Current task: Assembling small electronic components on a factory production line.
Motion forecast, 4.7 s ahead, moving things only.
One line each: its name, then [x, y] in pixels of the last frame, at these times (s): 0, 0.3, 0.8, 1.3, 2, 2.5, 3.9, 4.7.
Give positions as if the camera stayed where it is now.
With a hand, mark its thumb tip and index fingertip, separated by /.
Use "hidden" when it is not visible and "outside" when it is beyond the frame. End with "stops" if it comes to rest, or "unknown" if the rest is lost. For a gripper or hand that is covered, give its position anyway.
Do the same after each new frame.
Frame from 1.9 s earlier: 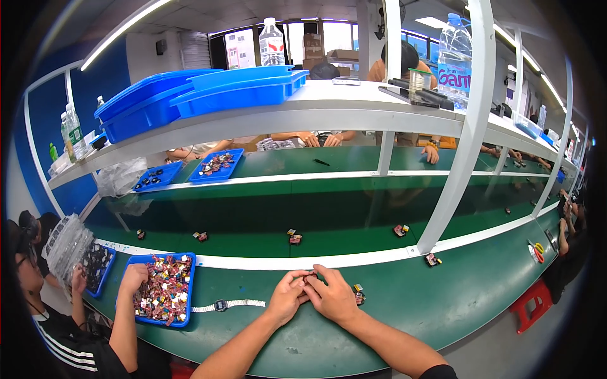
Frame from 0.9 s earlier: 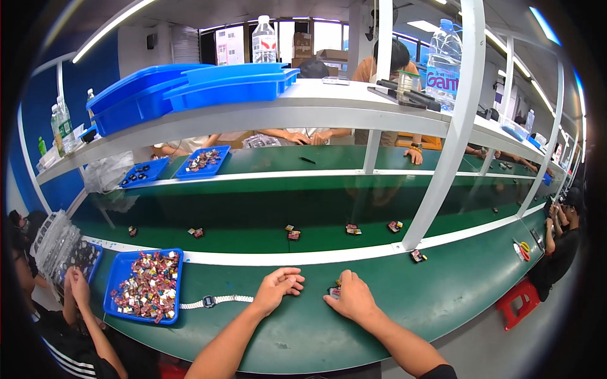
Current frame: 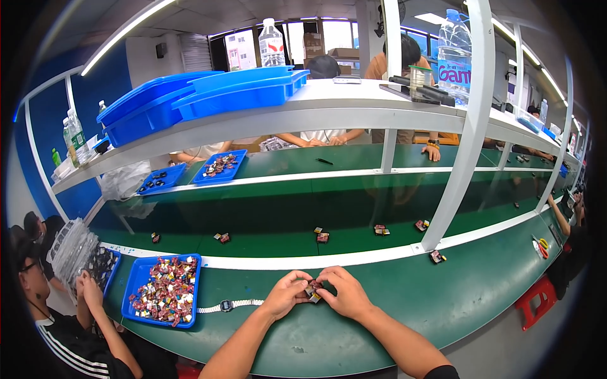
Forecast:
left hand: [305, 283]/[312, 277] [313, 287]/[318, 281] [314, 285]/[318, 276] [315, 294]/[319, 278] [308, 284]/[313, 280] stops

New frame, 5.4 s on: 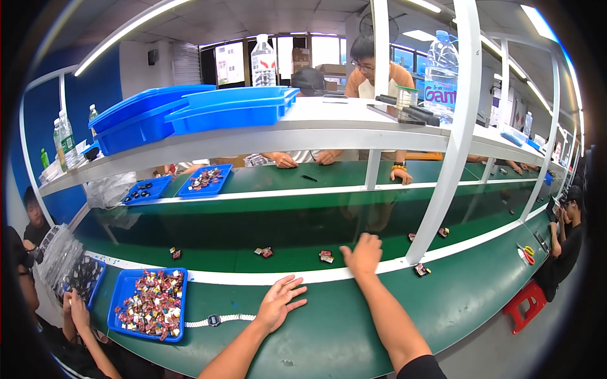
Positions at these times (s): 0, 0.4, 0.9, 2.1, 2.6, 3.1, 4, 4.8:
small black electronic module with red board: [341, 251] [341, 253] [307, 301] [306, 300] stops
left hand: [291, 290]/[293, 275] [292, 289]/[301, 285] [300, 295]/[308, 284] [302, 302]/[309, 291] [296, 297]/[308, 290] [297, 297]/[307, 290] stops
right hand: [346, 248]/[364, 239] [343, 261]/[353, 241] [311, 306]/[307, 289] [310, 308]/[309, 304] [307, 305]/[306, 301] [306, 306]/[304, 299] [305, 304]/[300, 297] [306, 301]/[306, 298]

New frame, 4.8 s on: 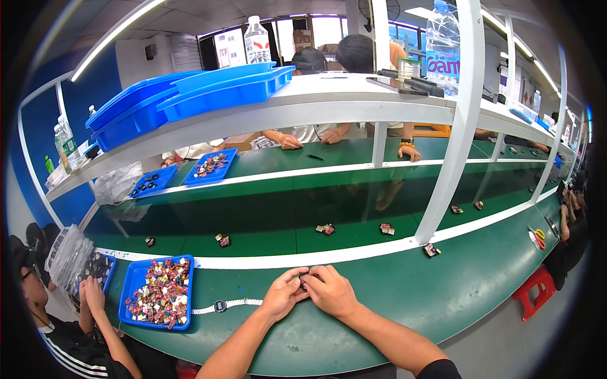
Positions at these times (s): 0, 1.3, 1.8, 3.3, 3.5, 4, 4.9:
small black electronic module with red board: [303, 280] [387, 222] stops
small black electronic module with red board: [326, 228] [347, 226] [310, 286] stops
left hand: [299, 279]/[306, 271] [300, 273]/[309, 268] [303, 279]/[317, 280] [304, 283]/[312, 274] [301, 281]/[309, 274] stops
right hand: [309, 284]/[309, 281] [342, 233]/[355, 217] [321, 289]/[311, 266] [314, 287]/[312, 283] [311, 287]/[310, 283] stops

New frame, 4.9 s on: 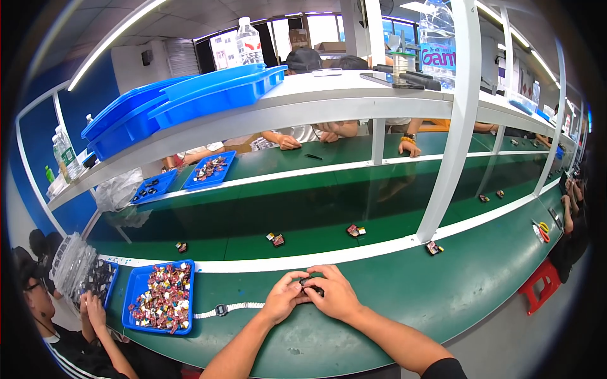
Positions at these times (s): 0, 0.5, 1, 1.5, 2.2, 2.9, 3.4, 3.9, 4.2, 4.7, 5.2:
small black electronic module with red board: [310, 286] [311, 284] [309, 282] [313, 282] [306, 281] [305, 284] [305, 287] [347, 223] [355, 230] stops
small black electronic module with red board: [275, 239] [275, 239] [275, 239] [275, 239] [275, 239] [275, 239] [275, 239] [275, 239] [299, 240] [271, 300] [287, 284]
right hand: [309, 290]/[307, 284] [307, 290]/[304, 285] [307, 292]/[302, 286] [306, 293]/[301, 285] [308, 289]/[308, 283] [308, 287]/[309, 282] [307, 281]/[308, 273] [349, 223]/[359, 214] [324, 239]/[336, 225] [314, 293]/[305, 275] [317, 295]/[315, 288]

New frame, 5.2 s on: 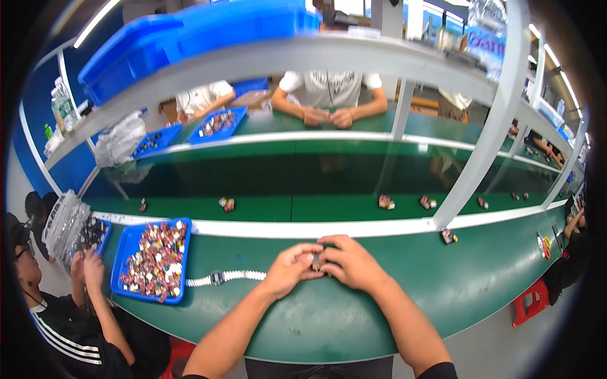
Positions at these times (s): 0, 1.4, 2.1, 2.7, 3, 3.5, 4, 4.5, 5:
small black electronic module with red board: [317, 262] [322, 251] [318, 253] [320, 253] [319, 251] [317, 254] [317, 253] [317, 250] [351, 198]
left hand: [312, 255]/[321, 249] [302, 255]/[313, 246] [298, 257]/[310, 249] [299, 257]/[310, 248] [303, 254]/[313, 245] [306, 254]/[314, 246] [306, 254]/[313, 244] [303, 249]/[309, 239] [304, 244]/[309, 239]
right hand: [325, 270]/[325, 262] [314, 265]/[312, 259] [313, 267]/[309, 257] [315, 266]/[311, 258] [319, 261]/[316, 253] [318, 261]/[318, 255] [318, 261]/[318, 254] [310, 262]/[310, 248] [348, 205]/[355, 191]

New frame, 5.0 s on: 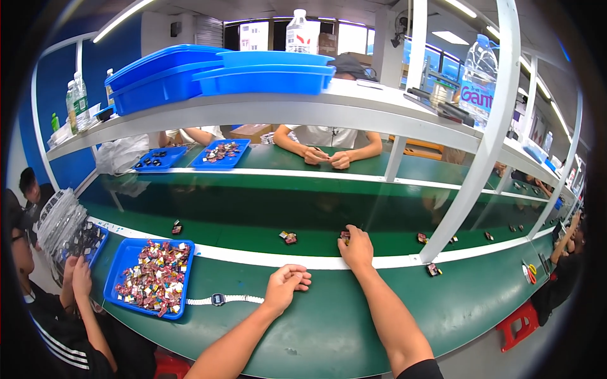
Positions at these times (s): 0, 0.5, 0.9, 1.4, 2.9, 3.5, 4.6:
small black electronic module with red board: [288, 237] [297, 237] [304, 292] [316, 285] stops
left hand: [301, 274]/[305, 270] [293, 271]/[296, 269] [298, 275]/[310, 286] [305, 282]/[314, 277] [310, 290]/[312, 276] [300, 281]/[309, 277] [301, 282]/[306, 277]
right hand: [341, 241]/[348, 229] [295, 245]/[308, 229] [317, 296]/[309, 270] [311, 288]/[313, 277] [315, 290]/[314, 288] [312, 292]/[312, 288] [308, 291]/[307, 285]

